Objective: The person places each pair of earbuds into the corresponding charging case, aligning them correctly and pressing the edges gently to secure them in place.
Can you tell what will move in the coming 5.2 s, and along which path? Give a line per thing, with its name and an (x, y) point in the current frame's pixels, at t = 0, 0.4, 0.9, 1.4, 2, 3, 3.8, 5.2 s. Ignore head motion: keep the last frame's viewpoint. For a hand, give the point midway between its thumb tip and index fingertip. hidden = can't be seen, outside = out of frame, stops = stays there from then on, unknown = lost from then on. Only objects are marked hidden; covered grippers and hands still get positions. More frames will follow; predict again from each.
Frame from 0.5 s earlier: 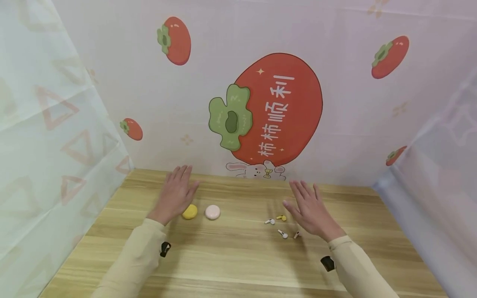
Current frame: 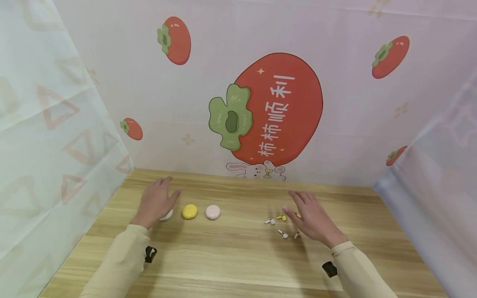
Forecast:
white round charging case: (168, 214) (168, 214) (168, 214) (168, 214) (169, 210) (180, 199) (211, 192) (247, 200)
left hand: (174, 184) (164, 195) (160, 212) (160, 218) (164, 218) (176, 202) (209, 194) (245, 204)

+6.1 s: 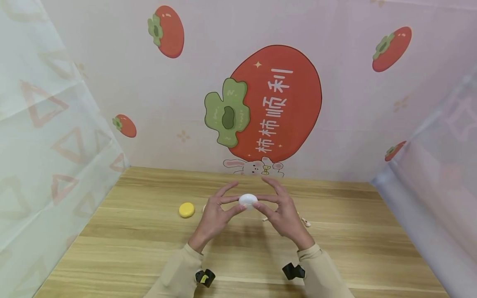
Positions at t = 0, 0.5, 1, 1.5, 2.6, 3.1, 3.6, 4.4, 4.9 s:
white earbud: (265, 219) (265, 219) (265, 219) (265, 219) (265, 219) (265, 219) (268, 218) (270, 203) (265, 200)
right hand: (253, 204) (256, 202) (257, 201) (263, 200) (272, 219) (270, 222) (270, 221) (272, 205) (268, 202)

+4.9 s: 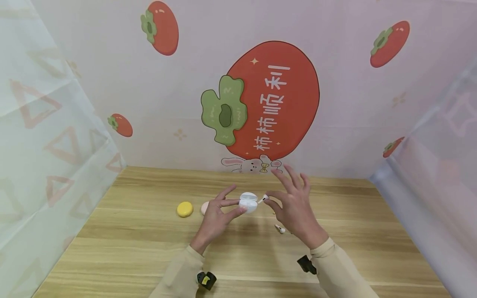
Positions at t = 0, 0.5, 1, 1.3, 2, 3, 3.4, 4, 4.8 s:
white earbud: (263, 199) (259, 200) (257, 202) (257, 202) (256, 203) (256, 204) (254, 203) (252, 202) (250, 199)
right hand: (266, 200) (261, 202) (260, 203) (259, 204) (259, 207) (260, 207) (262, 206) (270, 207) (280, 219)

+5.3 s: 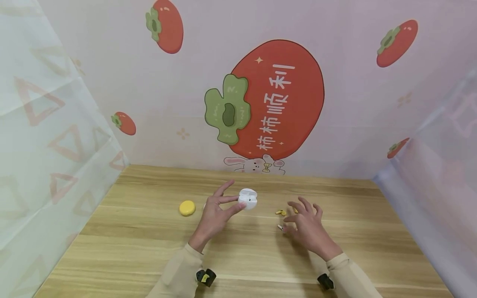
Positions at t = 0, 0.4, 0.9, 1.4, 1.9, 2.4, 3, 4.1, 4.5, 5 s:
white round charging case: (247, 199) (248, 199) (249, 199) (250, 199) (250, 199) (251, 200) (253, 201) (257, 203) stops
white earbud: (281, 228) (281, 228) (282, 228) (283, 226) (283, 217) (283, 210) (277, 206) (263, 208) stops
right hand: (284, 229) (284, 233) (285, 234) (285, 233) (286, 223) (286, 215) (281, 212) (268, 213) (266, 213) (264, 215)

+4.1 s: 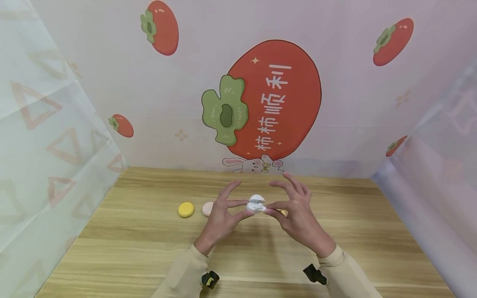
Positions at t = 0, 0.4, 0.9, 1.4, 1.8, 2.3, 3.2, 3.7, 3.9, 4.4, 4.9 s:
white earbud: (261, 209) (260, 209) (257, 208) (256, 209) (256, 208) (255, 206) stops
right hand: (266, 214) (264, 214) (262, 216) (260, 214) (258, 213) (259, 211) (268, 199) (265, 198) (264, 198) (262, 201) (262, 202)

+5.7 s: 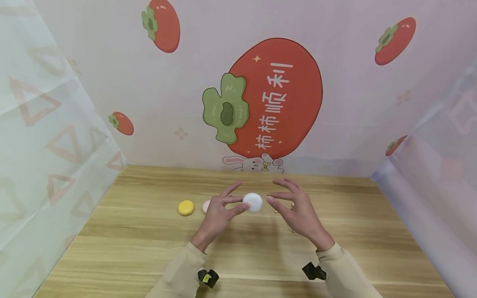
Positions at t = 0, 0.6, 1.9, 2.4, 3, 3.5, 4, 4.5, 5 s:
white round charging case: (253, 202) (219, 194) (158, 205) (154, 206) (156, 207) (155, 206) (155, 206) hidden hidden
left hand: (250, 202) (214, 196) (151, 207) (146, 209) (146, 210) (146, 209) (160, 202) (182, 207) (183, 211)
right hand: (268, 200) (280, 202) (283, 212) (282, 212) (281, 212) (281, 212) (279, 214) stops

